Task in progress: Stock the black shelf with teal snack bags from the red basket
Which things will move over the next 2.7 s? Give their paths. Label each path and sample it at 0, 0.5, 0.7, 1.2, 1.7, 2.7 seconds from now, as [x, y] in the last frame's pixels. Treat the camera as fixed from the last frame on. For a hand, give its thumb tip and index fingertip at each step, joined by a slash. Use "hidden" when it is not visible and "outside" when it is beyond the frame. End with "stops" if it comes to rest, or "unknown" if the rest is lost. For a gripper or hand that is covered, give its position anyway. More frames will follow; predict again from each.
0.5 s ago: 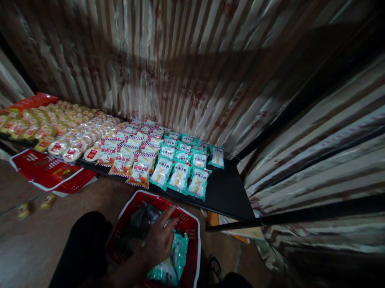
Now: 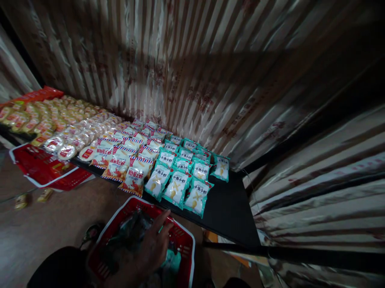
left hand: [163, 233]/[174, 223] [172, 213]/[179, 200] [171, 195]/[172, 182] [159, 192]/[161, 179] [165, 198]/[166, 184] [175, 212]/[180, 198]

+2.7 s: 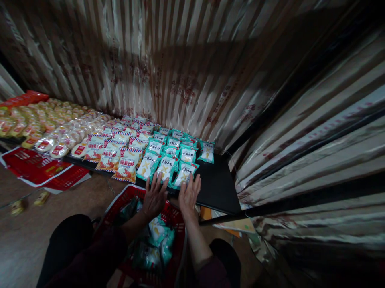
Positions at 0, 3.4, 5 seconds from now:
teal snack bag: [158, 231] [175, 232] [201, 228]
left hand: [165, 192]/[169, 179] [170, 228]/[170, 221] [197, 236]/[194, 215]
right hand: [185, 184]/[191, 174] [178, 238]/[182, 220] unknown

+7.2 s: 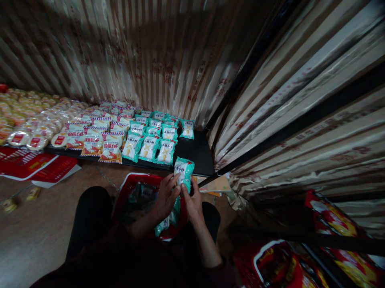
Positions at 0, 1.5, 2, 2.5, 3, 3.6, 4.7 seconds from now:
teal snack bag: [183, 174] [191, 154] [192, 143] [192, 136] stops
left hand: [178, 187]/[179, 175] [186, 162]/[182, 152] [187, 150]/[184, 141] [187, 144]/[185, 136] [189, 140]/[185, 134] [188, 144]/[188, 135] [189, 148]/[188, 137]
right hand: [183, 184]/[188, 176] [195, 156]/[194, 153] [194, 146]/[195, 143] [193, 139]/[195, 137] [192, 138]/[194, 136] [195, 131]/[194, 131] [194, 135]/[197, 133]

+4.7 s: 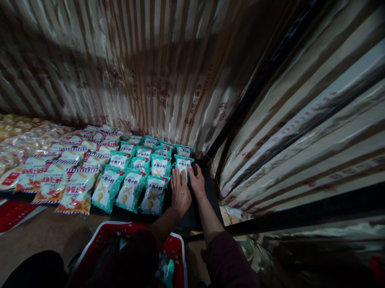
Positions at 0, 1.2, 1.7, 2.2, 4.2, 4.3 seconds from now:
teal snack bag: [183, 169] [177, 180] stops
teal snack bag: hidden hidden outside [147, 284] [162, 266] [162, 272]
left hand: [184, 186]/[183, 171] outside/[152, 270] outside outside/[128, 283] [146, 279]/[148, 253] [147, 286]/[148, 256]
right hand: [190, 167]/[195, 163] [148, 266]/[146, 260] outside [161, 282]/[168, 260] [168, 275]/[174, 249] unknown

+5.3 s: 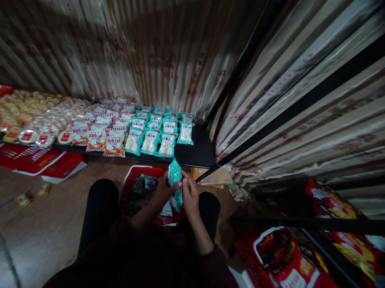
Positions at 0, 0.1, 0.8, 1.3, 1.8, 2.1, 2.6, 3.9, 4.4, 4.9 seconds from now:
teal snack bag: [174, 174] [173, 175] [172, 177] [175, 175] [181, 173] [183, 172] [187, 168] [205, 136] [206, 131] [206, 127]
left hand: [181, 184]/[177, 174] [181, 184]/[176, 173] [171, 183]/[173, 173] [172, 182]/[172, 169] [173, 177]/[176, 168] [175, 179]/[176, 171] [182, 178]/[183, 168] [200, 145]/[201, 137] [203, 137]/[202, 131] [207, 130]/[203, 126]
right hand: [185, 180]/[181, 172] [185, 180]/[179, 173] [180, 180]/[182, 173] [185, 181]/[182, 174] [179, 182]/[185, 171] [181, 181]/[188, 171] [191, 175]/[193, 168] [208, 140]/[209, 138] [209, 134]/[210, 132] [208, 130]/[210, 129]

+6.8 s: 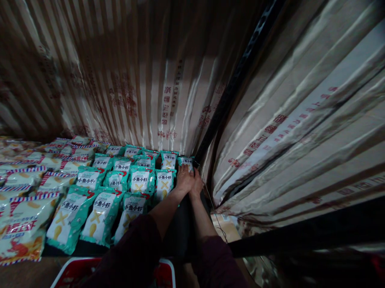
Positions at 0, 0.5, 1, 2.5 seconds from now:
right hand: [192, 173]/[194, 168] [191, 173]/[194, 169] [191, 181]/[193, 176] outside

